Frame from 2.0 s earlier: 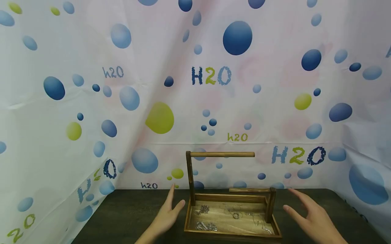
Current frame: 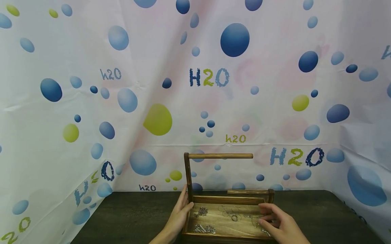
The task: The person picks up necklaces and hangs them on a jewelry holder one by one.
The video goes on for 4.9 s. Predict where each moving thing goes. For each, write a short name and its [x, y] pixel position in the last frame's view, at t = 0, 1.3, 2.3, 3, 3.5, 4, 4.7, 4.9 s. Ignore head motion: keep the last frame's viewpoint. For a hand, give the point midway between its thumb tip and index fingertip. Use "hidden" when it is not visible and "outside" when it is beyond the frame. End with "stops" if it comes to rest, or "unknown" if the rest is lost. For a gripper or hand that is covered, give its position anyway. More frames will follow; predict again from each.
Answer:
right hand: [258, 214] [239, 215] [224, 220] [214, 226] [212, 232] [212, 232] [210, 231] [208, 226]

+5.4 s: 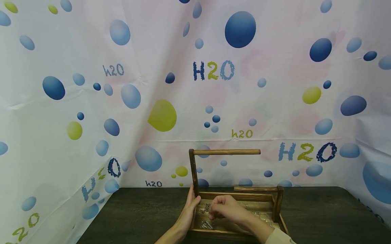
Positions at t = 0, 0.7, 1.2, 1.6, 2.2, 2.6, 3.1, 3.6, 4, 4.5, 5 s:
silver chain necklace with small dark charm: [207, 223] [205, 218] [209, 212] [211, 203] [210, 188] [212, 180] [212, 176] [212, 174] [214, 173] [216, 172] [223, 171]
right hand: [209, 211] [204, 201] [205, 188] [204, 179] [204, 163] [205, 156] [206, 151] [206, 147] [206, 146] [210, 146] [217, 146]

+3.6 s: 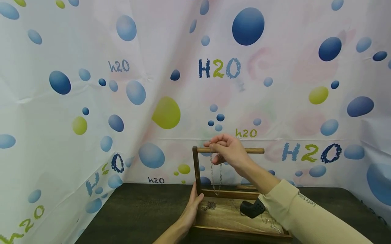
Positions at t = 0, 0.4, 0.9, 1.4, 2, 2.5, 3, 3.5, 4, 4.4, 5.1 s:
silver chain necklace with small dark charm: [216, 172] [218, 171] [220, 171] [227, 170] [233, 169] [238, 168] [241, 168] [247, 167] [253, 167] [256, 166] [261, 166]
right hand: [210, 145] [211, 144] [215, 145] [221, 145] [228, 143] [233, 143] [237, 143] [243, 142] [249, 142] [253, 141] [258, 140]

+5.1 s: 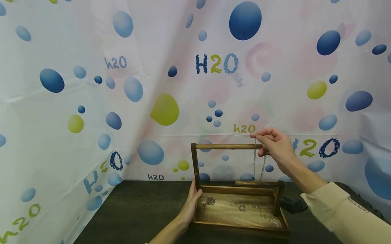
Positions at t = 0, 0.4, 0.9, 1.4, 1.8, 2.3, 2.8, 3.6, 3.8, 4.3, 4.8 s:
silver chain necklace with small dark charm: [259, 161] [262, 160] [267, 158] [271, 158] [275, 159] [270, 159] [265, 159] [256, 159] [255, 160] [246, 160] [241, 160]
right hand: [256, 136] [258, 135] [263, 133] [269, 133] [271, 134] [267, 134] [263, 133] [253, 134] [252, 135] [242, 136] [236, 137]

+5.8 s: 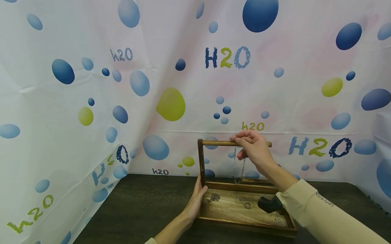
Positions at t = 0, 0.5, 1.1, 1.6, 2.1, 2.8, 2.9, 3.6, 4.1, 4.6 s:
silver chain necklace with small dark charm: [239, 162] [234, 164] [229, 166] [224, 166] [222, 167] [219, 163] stops
right hand: [236, 138] [230, 141] [222, 148] [218, 154] [218, 158] [213, 165] [213, 166] [209, 169] [206, 172] [208, 173]

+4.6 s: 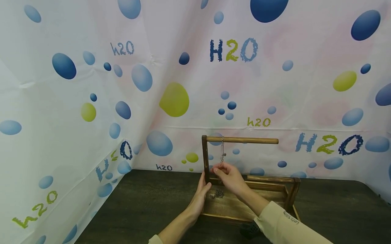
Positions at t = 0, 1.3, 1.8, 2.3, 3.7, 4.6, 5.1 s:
right hand: [212, 170] [217, 189] [213, 191] [211, 199] stops

